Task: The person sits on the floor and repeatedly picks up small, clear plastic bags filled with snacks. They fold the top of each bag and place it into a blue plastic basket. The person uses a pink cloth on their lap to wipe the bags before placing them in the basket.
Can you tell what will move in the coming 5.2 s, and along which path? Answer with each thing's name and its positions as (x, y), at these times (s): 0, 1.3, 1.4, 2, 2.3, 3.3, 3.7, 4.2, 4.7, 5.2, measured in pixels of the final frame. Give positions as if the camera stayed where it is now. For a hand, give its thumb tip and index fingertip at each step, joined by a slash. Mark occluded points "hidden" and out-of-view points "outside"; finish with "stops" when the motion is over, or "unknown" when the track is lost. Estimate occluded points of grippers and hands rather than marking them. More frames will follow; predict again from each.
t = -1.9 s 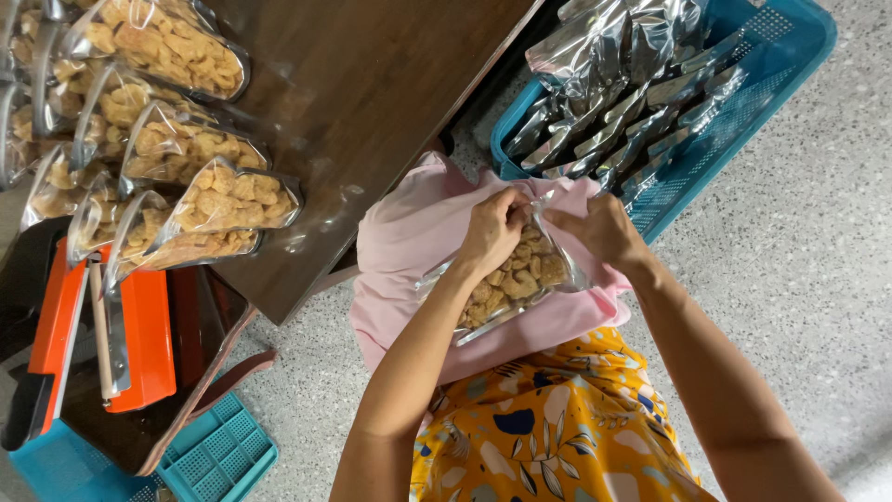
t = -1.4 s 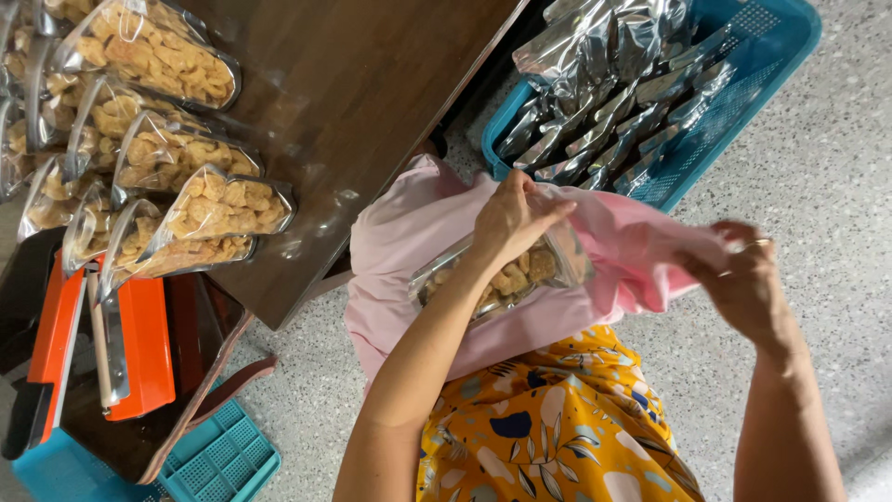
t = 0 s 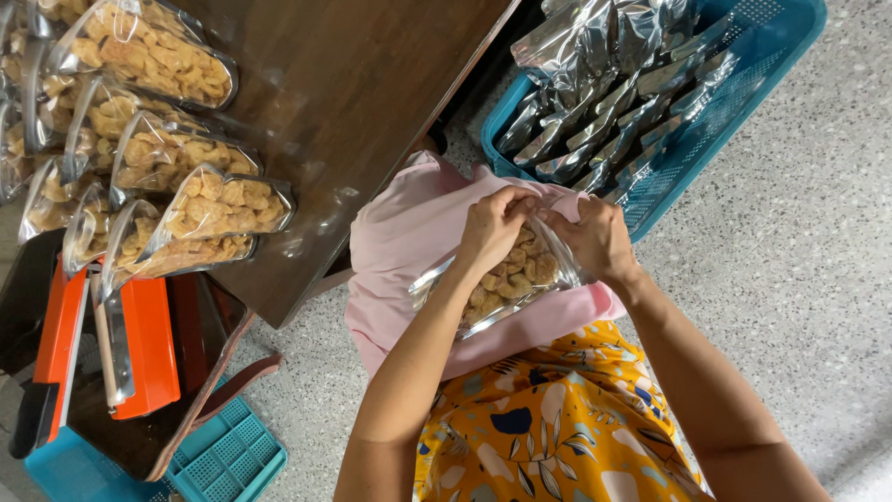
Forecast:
pink cloth: (481, 272) (480, 265) (481, 267) (471, 304) (479, 278) (489, 271) (489, 271) (489, 271) (492, 287) (490, 290)
clear foil-backed snack bag: (502, 272) (498, 266) (495, 265) (445, 284) (232, 78) (179, 80) stops
clear foil-backed snack bag: hidden hidden hidden hidden hidden (553, 67) (567, 74) (516, 216) (500, 236) (495, 239)
left hand: (532, 202)/(535, 193) (529, 189)/(530, 188) (527, 192)/(526, 191) (441, 244)/(441, 241) (142, 66)/(152, 51) (405, 162)/(405, 165) (451, 205)/(442, 211) (480, 255)/(453, 246) (443, 264)/(442, 247) (442, 269)/(435, 252)
right hand: (551, 217)/(560, 210) (557, 242)/(555, 232) (573, 261)/(569, 252) (594, 236)/(593, 231) (581, 246)/(582, 249) (583, 55)/(558, 33) (578, 74)/(585, 64) (485, 289)/(479, 270) (571, 180)/(599, 207) (606, 170)/(602, 194)

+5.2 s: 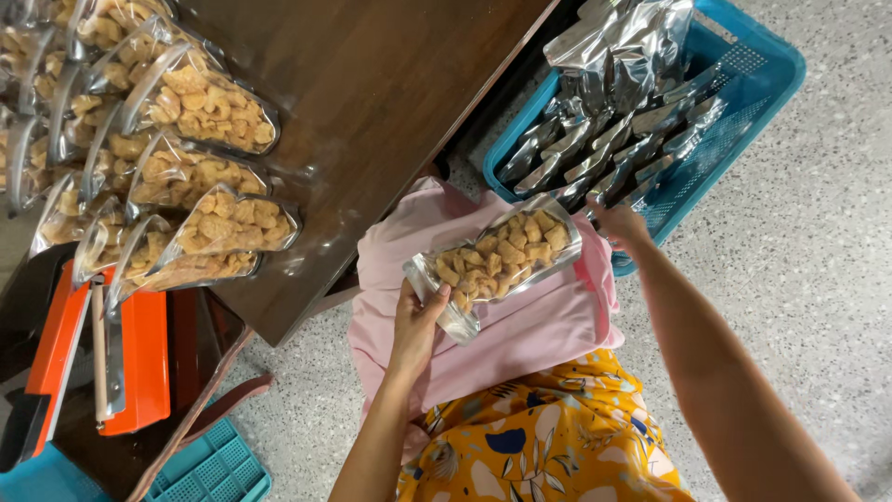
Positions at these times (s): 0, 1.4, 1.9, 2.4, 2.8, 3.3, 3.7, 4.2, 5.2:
pink cloth: (488, 310) (475, 311) (484, 292) (494, 309) (489, 283) (490, 304) (487, 286) stops
clear foil-backed snack bag: (496, 259) (468, 261) (459, 291) (486, 244) (462, 341) (482, 287) (467, 311) (459, 340) (493, 283)
left hand: (445, 287)/(438, 271) (433, 289)/(437, 281) (453, 293)/(459, 287) (430, 290)/(428, 292) (441, 318)/(435, 314) (442, 308)/(438, 312) (445, 322)/(443, 323) (446, 325)/(443, 327) (507, 222)/(506, 211)
right hand: (601, 197)/(598, 219) (524, 214)/(520, 212) (472, 309)/(472, 273) (670, 219)/(654, 209) (461, 325)/(445, 278) (592, 231)/(570, 235) (492, 281)/(484, 246) (487, 326)/(482, 294) (562, 274)/(563, 270)

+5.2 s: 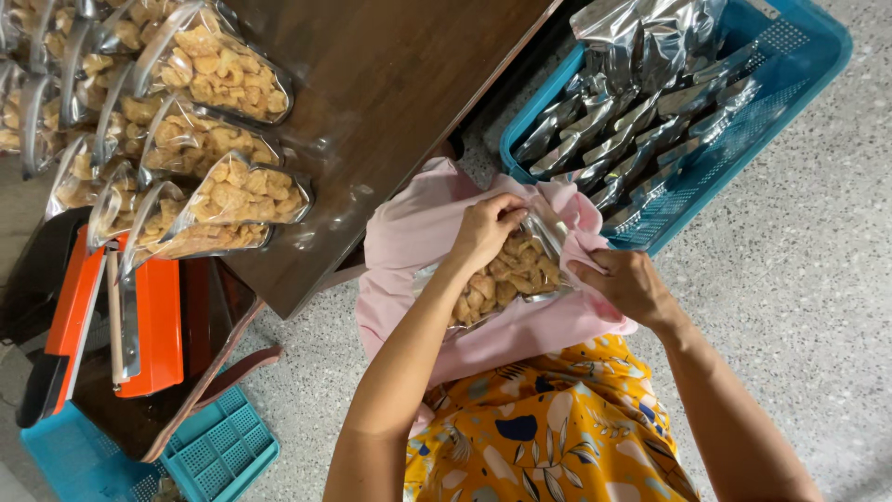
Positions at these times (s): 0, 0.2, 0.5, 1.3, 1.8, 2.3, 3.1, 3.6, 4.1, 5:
pink cloth: (495, 276) (491, 275) (483, 275) (485, 278) (501, 286) (486, 277) (485, 276) (487, 277) (487, 275) (500, 302)
clear foil-backed snack bag: (505, 272) (505, 275) (492, 264) (498, 262) (501, 268) (497, 270) (502, 274) (501, 270) (504, 272) (454, 264)
left hand: (523, 210)/(522, 200) (518, 215)/(523, 204) (511, 199)/(510, 194) (505, 198)/(502, 194) (544, 212)/(508, 188) (528, 220)/(517, 191) (516, 204)/(518, 203) (519, 198)/(517, 200) (518, 200)/(517, 200) (438, 234)/(439, 241)
right hand: (577, 267)/(578, 263) (542, 228)/(541, 220) (566, 265)/(570, 271) (586, 278)/(581, 277) (635, 233)/(625, 228) (542, 216)/(551, 202) (529, 217)/(525, 210) (553, 242)/(554, 234) (537, 225)/(537, 211) (635, 231)/(627, 249)

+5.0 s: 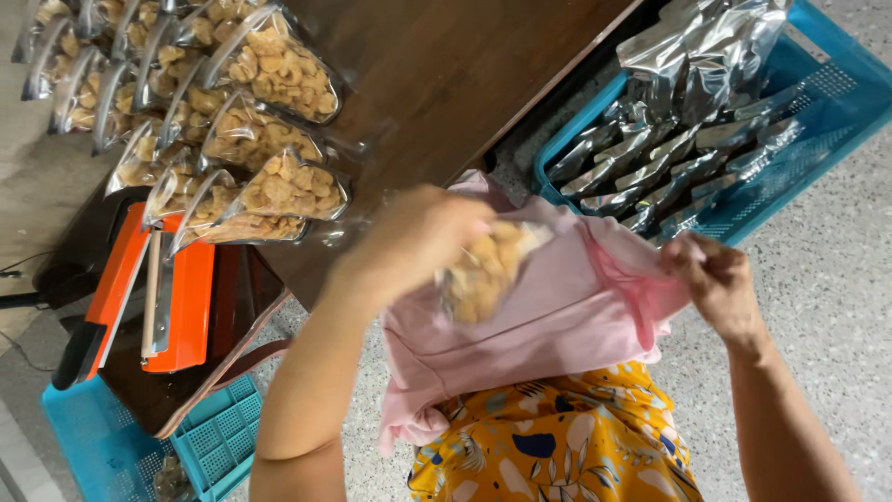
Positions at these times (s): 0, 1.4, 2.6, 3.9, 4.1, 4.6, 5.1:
pink cloth: (530, 307) (534, 198) (517, 310) (542, 295) (532, 272) (518, 301) (527, 285)
clear foil-backed snack bag: (488, 265) (319, 97) stops
clear foil-backed snack bag: hidden (649, 82) (539, 264) (517, 273) (471, 252) (533, 254) (489, 276)
left hand: (477, 234)/(477, 240) (371, 115)/(361, 95) (478, 285)/(468, 268) (487, 289)/(490, 292) (477, 290)/(489, 283) (481, 277)/(482, 272) (487, 283)/(488, 273)
right hand: (671, 253)/(661, 271) (659, 70)/(657, 57) (641, 231)/(653, 264) (524, 359)/(534, 315) (486, 336)/(498, 305) (692, 217)/(654, 202) (502, 259)/(516, 255)

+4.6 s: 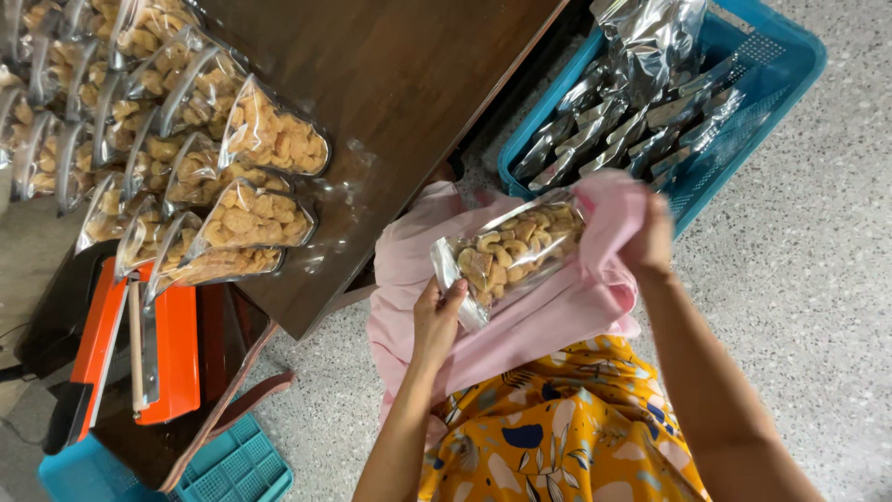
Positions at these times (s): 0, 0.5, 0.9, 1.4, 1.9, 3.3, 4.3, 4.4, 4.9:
pink cloth: (502, 300) (508, 284) (511, 288) (498, 285) (521, 266) (505, 272) (504, 271) (503, 271) (497, 273)
clear foil-backed snack bag: (509, 254) (471, 281) (511, 240) (492, 242) (490, 286) (514, 298) (517, 279) stops
left hand: (462, 283)/(464, 277) (471, 287)/(470, 278) (462, 271)/(462, 271) (460, 265)/(462, 258) (477, 290)/(474, 284) (517, 284)/(539, 255) (525, 218)/(528, 215) (524, 213)/(519, 213) (523, 220)/(525, 217)
right hand: (649, 196)/(616, 187) (481, 262)/(495, 257) (646, 203)/(611, 197) (542, 190)/(545, 192) (575, 310)/(545, 303) (645, 229)/(602, 250) (549, 220)/(548, 214) (563, 248)/(562, 243) (545, 220)/(542, 212)

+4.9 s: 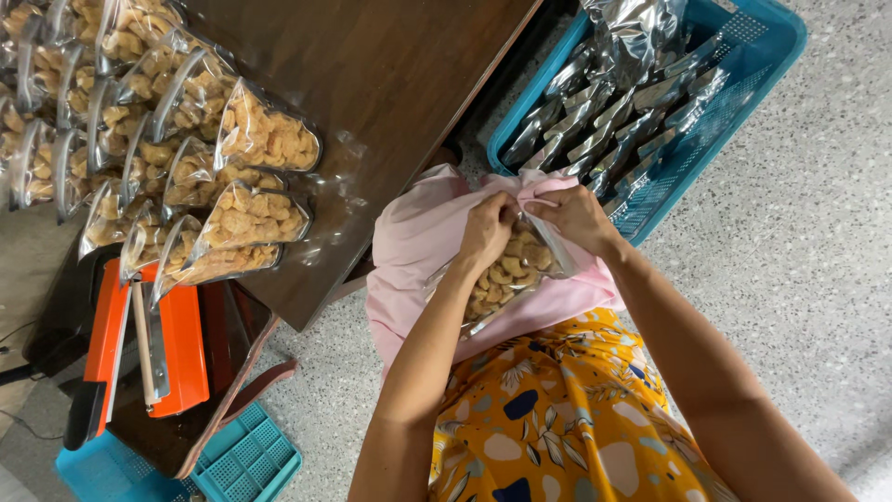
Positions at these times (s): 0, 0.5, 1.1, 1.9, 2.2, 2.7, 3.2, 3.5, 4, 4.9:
pink cloth: (488, 262) (506, 268) (499, 264) (488, 262) (489, 263) (490, 266) (491, 275) (487, 284) (492, 279) (499, 270)
clear foil-backed snack bag: (505, 269) (507, 262) (504, 264) (503, 266) (505, 267) (504, 267) (500, 282) (456, 265) (301, 169) (301, 167)
left hand: (512, 209)/(514, 205) (524, 200)/(506, 191) (541, 207)/(513, 182) (518, 205)/(526, 189) (521, 204)/(524, 196) (527, 196)/(525, 196) (542, 238)/(551, 220) (432, 241)/(439, 243) (262, 184)/(254, 172) (466, 226)/(460, 205)
right hand: (534, 208)/(531, 200) (657, 261)/(648, 265) (578, 235)/(584, 233) (540, 212)/(546, 204) (537, 217)/(539, 204) (547, 237)/(546, 228) (572, 283)/(575, 279) (601, 228)/(595, 230) (569, 227)/(583, 249) (673, 34)/(665, 16)

